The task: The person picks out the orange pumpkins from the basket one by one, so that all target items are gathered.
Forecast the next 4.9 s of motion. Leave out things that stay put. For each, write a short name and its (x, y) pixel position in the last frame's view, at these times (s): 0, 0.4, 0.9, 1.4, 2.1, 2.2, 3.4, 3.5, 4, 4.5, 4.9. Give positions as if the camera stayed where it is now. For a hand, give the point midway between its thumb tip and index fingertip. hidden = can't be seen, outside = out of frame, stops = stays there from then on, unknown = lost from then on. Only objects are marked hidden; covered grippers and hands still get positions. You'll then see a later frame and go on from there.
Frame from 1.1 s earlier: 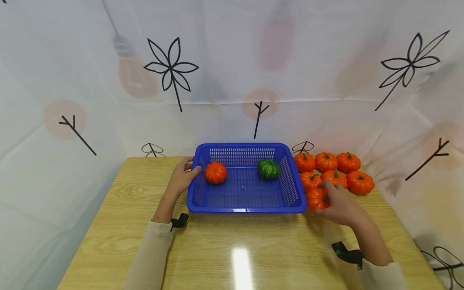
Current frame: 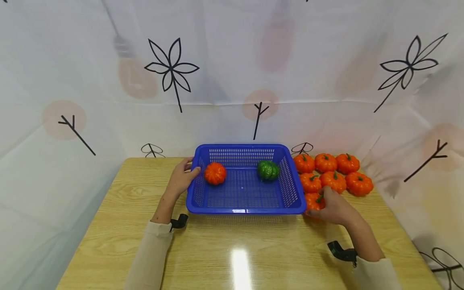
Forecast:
right hand: (325, 207) (331, 196) (312, 174) (280, 165) (251, 159) (248, 160) (225, 173) stops

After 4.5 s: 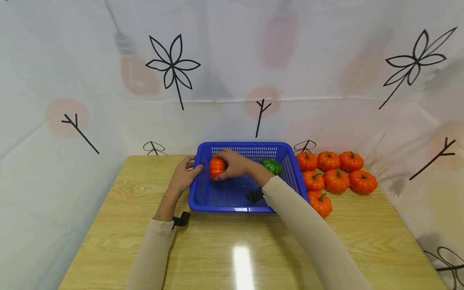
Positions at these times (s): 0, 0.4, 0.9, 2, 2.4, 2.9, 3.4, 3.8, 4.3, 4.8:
orange pumpkin: (219, 168) (221, 166) (225, 167) (259, 173) (283, 177) (307, 182) (330, 186) (344, 189) (349, 198) (346, 204)
right hand: (224, 169) (226, 168) (230, 170) (264, 173) (289, 175) (311, 181) (334, 185) (349, 189) (354, 200) (353, 206)

